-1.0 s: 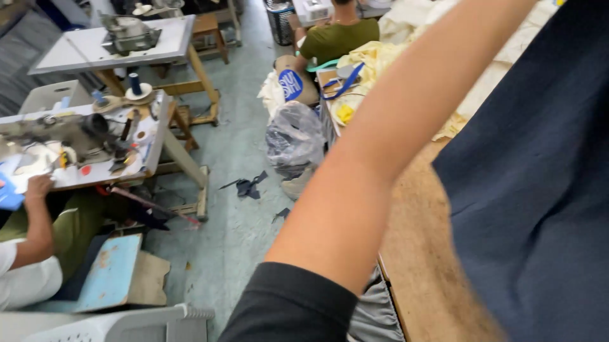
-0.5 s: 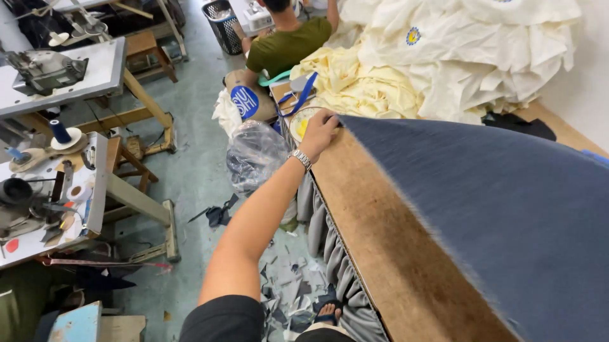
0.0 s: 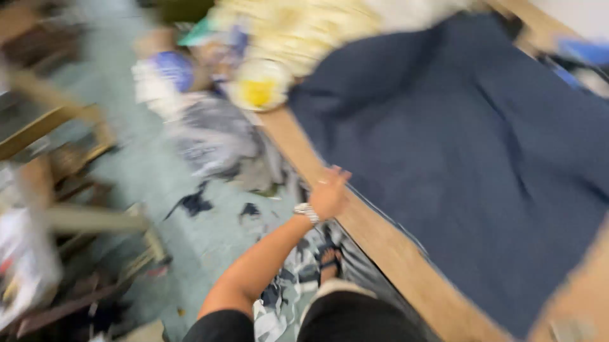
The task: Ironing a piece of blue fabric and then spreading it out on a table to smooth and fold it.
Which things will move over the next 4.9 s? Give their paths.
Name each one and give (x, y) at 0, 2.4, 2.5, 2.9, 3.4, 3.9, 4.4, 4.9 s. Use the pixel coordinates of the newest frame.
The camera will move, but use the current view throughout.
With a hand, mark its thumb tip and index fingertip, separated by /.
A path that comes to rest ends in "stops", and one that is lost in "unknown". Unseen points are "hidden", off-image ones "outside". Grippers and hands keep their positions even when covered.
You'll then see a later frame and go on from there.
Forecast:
dark blue denim fabric: (457, 157) (403, 213) (413, 211) (466, 202) (464, 219) (468, 238) (469, 245) (471, 247)
left hand: (348, 199)/(349, 171) (365, 119)/(361, 117) unknown

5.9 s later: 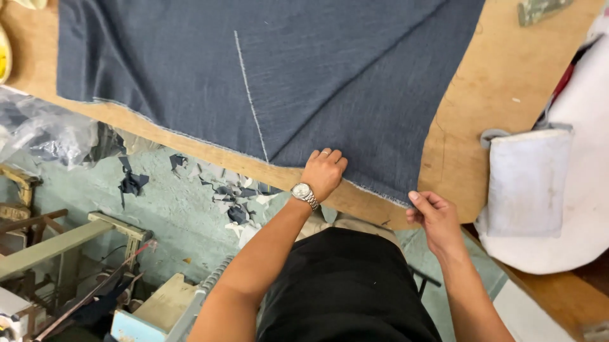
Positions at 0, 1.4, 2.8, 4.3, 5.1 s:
dark blue denim fabric: (262, 81) (207, 44) (251, 67) (262, 104) (274, 112)
left hand: (341, 164)/(341, 166) (301, 124)/(295, 127) (356, 178)/(355, 170) (368, 200)/(372, 193) (375, 188)/(372, 186)
right hand: (412, 194)/(410, 197) (319, 146)/(337, 123) (377, 154)/(382, 156) (384, 211)/(383, 206) (393, 214)/(397, 206)

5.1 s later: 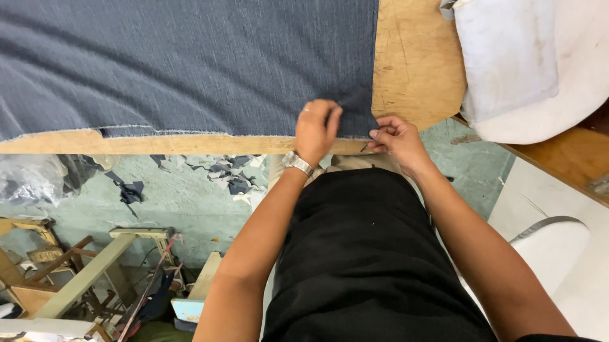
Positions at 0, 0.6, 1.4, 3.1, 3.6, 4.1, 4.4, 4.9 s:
dark blue denim fabric: (195, 66) (210, 81) (234, 21) (126, 10) (140, 80) (150, 65) outside (113, 5)
left hand: (340, 110)/(337, 110) (328, 102)/(325, 100) (290, 101)/(292, 103) (112, 190)/(122, 185) (140, 239)/(142, 233) (100, 189)/(114, 178) outside (114, 105)/(117, 71)
right hand: (371, 131)/(374, 121) (351, 98)/(351, 90) (381, 60)/(364, 61) (372, 204)/(368, 197) (351, 231)/(347, 229) (443, 133)/(433, 121) outside (382, 64)/(376, 56)

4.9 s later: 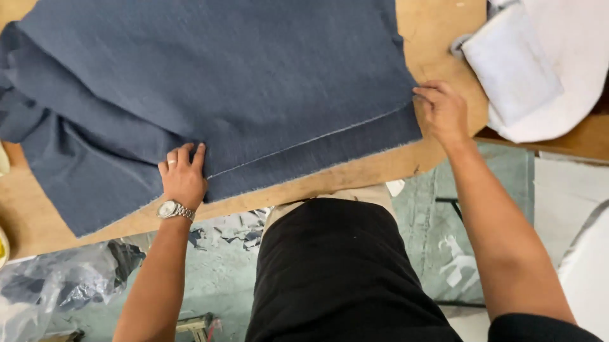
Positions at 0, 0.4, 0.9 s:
dark blue denim fabric: (209, 95) (232, 91) (264, 115)
left hand: (197, 175)/(202, 146) (241, 191)/(241, 164) (383, 154)/(381, 154)
right hand: (418, 95)/(412, 91) (421, 132)/(413, 127) (415, 143)/(414, 134)

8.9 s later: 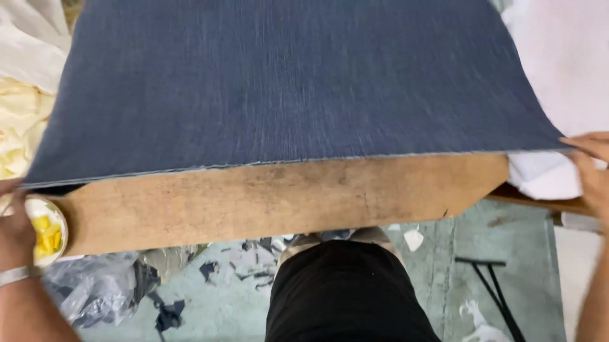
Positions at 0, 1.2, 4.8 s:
dark blue denim fabric: (285, 81) (304, 127) (298, 156)
right hand: (548, 140)/(541, 129) (449, 88)/(468, 70) unknown

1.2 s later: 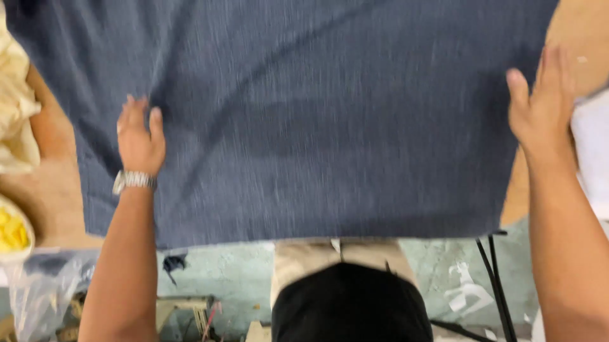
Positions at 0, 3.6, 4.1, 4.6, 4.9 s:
dark blue denim fabric: (300, 119) (294, 137) (275, 167) (262, 177) (280, 198)
left hand: (156, 114)/(143, 101) (127, 113)/(102, 93) (146, 205)/(119, 194) (163, 223)/(140, 214) (217, 244)/(217, 235)

